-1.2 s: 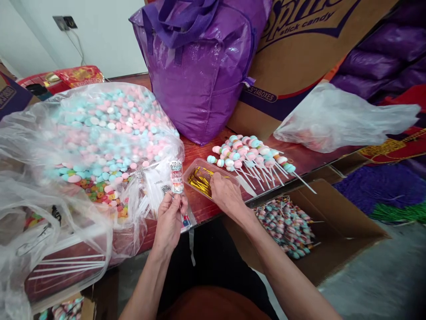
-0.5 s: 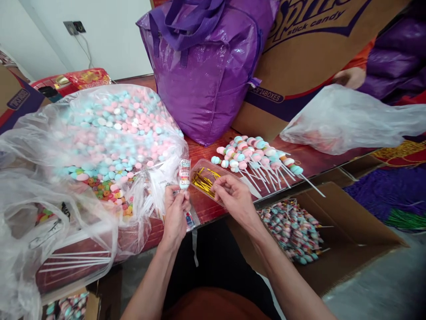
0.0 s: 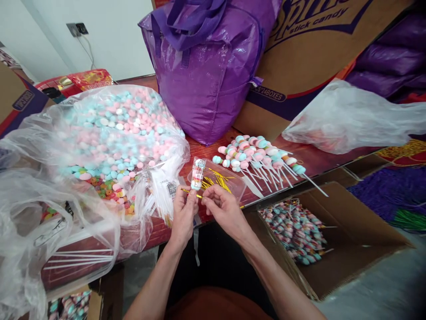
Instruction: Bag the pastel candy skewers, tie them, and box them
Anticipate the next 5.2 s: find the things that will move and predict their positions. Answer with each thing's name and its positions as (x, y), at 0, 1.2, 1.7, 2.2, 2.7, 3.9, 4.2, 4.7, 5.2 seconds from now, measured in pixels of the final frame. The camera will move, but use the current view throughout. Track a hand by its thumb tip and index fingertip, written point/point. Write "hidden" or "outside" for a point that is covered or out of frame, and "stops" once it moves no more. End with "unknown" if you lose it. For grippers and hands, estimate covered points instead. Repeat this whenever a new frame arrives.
bagged pastel candy skewer: (198, 176) (203, 184) (193, 180) (194, 181) (185, 192) (338, 235) hidden hidden hidden
gold twist tie: (196, 195) (198, 203) (194, 197) (193, 202) (191, 205) (348, 225) hidden hidden hidden
clear printed candy bag: hidden hidden hidden hidden hidden (174, 197) (180, 199) (197, 201) (194, 198)
left hand: (196, 190)/(193, 193) (199, 201)/(196, 200) (197, 196)/(193, 198) (190, 193)/(196, 193) (185, 204)/(193, 206) (175, 193)/(172, 198) (173, 192)/(170, 196) (187, 200)/(197, 205) (189, 192)/(189, 199)
right hand: (202, 200)/(204, 199) (201, 200)/(204, 207) (201, 205)/(190, 199) (199, 200)/(196, 207) (195, 203)/(189, 208) (333, 230)/(324, 231) (214, 218)/(214, 206) (203, 200)/(203, 207) (215, 194)/(219, 214)

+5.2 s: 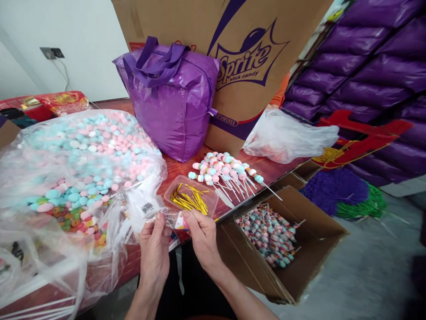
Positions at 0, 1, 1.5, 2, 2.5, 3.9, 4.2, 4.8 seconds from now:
clear printed candy bag: (168, 218) (162, 213) (165, 210) (166, 208) (156, 205) (151, 208) (151, 210) (162, 210)
pastel candy skewer: hidden hidden hidden hidden hidden (184, 217) (180, 218) (174, 216)
left hand: (162, 212)/(163, 220) (157, 208)/(152, 213) (150, 205)/(150, 215) (158, 203)/(156, 211) (142, 197)/(143, 205) (145, 202)/(145, 211) (143, 202)/(144, 211) (154, 203)/(158, 207)
right hand: (186, 211)/(192, 231) (180, 212)/(188, 229) (183, 204)/(189, 218) (183, 205)/(190, 218) (216, 170)/(216, 167) (204, 223)/(201, 229) (200, 226)/(196, 233) (193, 225)/(187, 233)

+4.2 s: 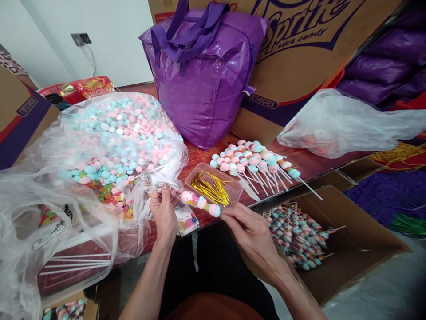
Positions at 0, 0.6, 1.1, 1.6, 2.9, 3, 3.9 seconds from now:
clear printed candy bag: (174, 192) (185, 193) (186, 196) (183, 190) (183, 187) (181, 185) (199, 183)
pastel candy skewer: (203, 204) (197, 201) (187, 197) (184, 191) (183, 189) (181, 188) (199, 186)
left hand: (168, 184)/(167, 193) (178, 186)/(181, 190) (188, 191)/(191, 193) (192, 200)/(197, 198) (185, 201)/(180, 209) (184, 200)/(179, 205) (199, 203)/(193, 201)
right hand: (225, 214)/(220, 219) (216, 212)/(210, 218) (213, 221)/(211, 231) (201, 217)/(199, 226) (216, 183)/(208, 182) (220, 182)/(214, 181) (203, 197)/(205, 199)

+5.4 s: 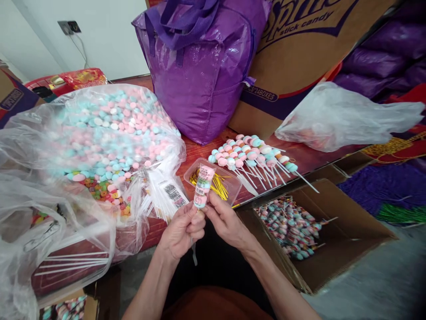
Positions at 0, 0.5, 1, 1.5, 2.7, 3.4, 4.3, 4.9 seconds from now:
clear printed candy bag: (203, 188) (205, 186) (191, 181) (195, 181) (194, 193) hidden hidden hidden
pastel candy skewer: (202, 190) (204, 188) (191, 183) (195, 183) (194, 195) hidden hidden hidden
gold twist tie: (201, 210) (200, 206) (193, 202) (198, 210) (195, 214) hidden hidden hidden
clear printed candy bag: hidden hidden hidden hidden hidden (181, 203) (204, 211) (199, 206)
left hand: (201, 207)/(199, 211) (200, 204)/(199, 200) (195, 201)/(190, 201) (198, 204)/(192, 203) (198, 216)/(198, 217) (181, 199)/(179, 197) (196, 215)/(202, 229) (192, 199)/(191, 210)
right hand: (203, 206)/(203, 211) (201, 203)/(204, 210) (202, 207)/(192, 203) (203, 209)/(193, 207) (206, 218)/(195, 223) (301, 245)/(294, 242) (213, 206)/(213, 211) (217, 201)/(222, 220)

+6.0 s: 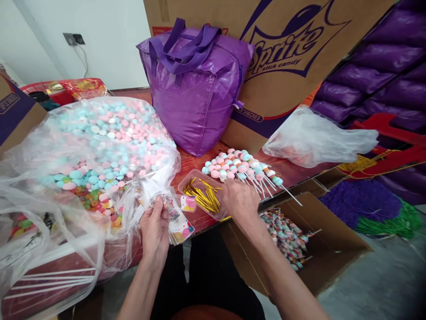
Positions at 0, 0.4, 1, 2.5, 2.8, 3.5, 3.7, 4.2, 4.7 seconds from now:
clear printed candy bag: (173, 203) (171, 198) (173, 201) (175, 208) (172, 204) (174, 204) (177, 205) (178, 208) (180, 209)
pastel candy skewer: (217, 175) (214, 185) (211, 211) (196, 215) (192, 213) (188, 215) stops
left hand: (164, 196)/(161, 202) (161, 191)/(160, 199) (165, 194)/(164, 202) (165, 198)/(164, 198) (179, 199)/(176, 199) (176, 199)/(179, 202) (181, 201)/(184, 203) (179, 202)/(187, 208) (183, 202)/(190, 210)
right hand: (226, 184)/(225, 186) (243, 202)/(238, 203) (250, 221)/(244, 223) (230, 228)/(225, 227) (223, 228)/(220, 229) (214, 232)/(212, 244) (208, 235)/(208, 247) (205, 229)/(204, 241) (211, 232)/(211, 246)

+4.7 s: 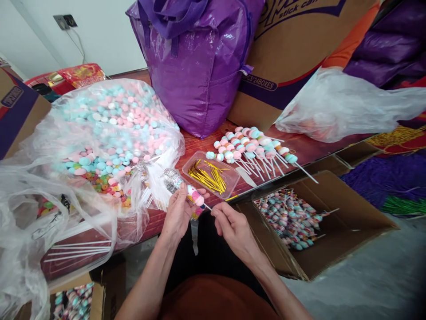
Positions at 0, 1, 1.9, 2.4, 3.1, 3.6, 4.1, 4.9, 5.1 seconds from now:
clear printed candy bag: (184, 189) (170, 184) (176, 174) (190, 172) (199, 173) (204, 179) (212, 184) (225, 182) (246, 237)
pastel candy skewer: (190, 192) (174, 187) (176, 177) (190, 175) (198, 176) (204, 181) (211, 185) (224, 183) (246, 238)
gold twist tie: hidden hidden (211, 165) (188, 193) (190, 190) (202, 202) (206, 204) (223, 208) (245, 204)
left hand: (187, 182)/(195, 190) (189, 199)/(193, 192) (181, 189)/(178, 193) (189, 190)/(183, 190) (196, 190)/(192, 193) (203, 200)/(196, 204) (208, 203)/(203, 200) (224, 198)/(223, 193) (226, 204)/(230, 213)
right hand: (216, 210)/(216, 222) (193, 202)/(192, 214) (216, 174)/(213, 173) (198, 197)/(197, 201) (200, 195)/(199, 200) (205, 199)/(206, 205) (214, 201)/(215, 209) (232, 202)/(229, 210) (255, 208)/(251, 218)

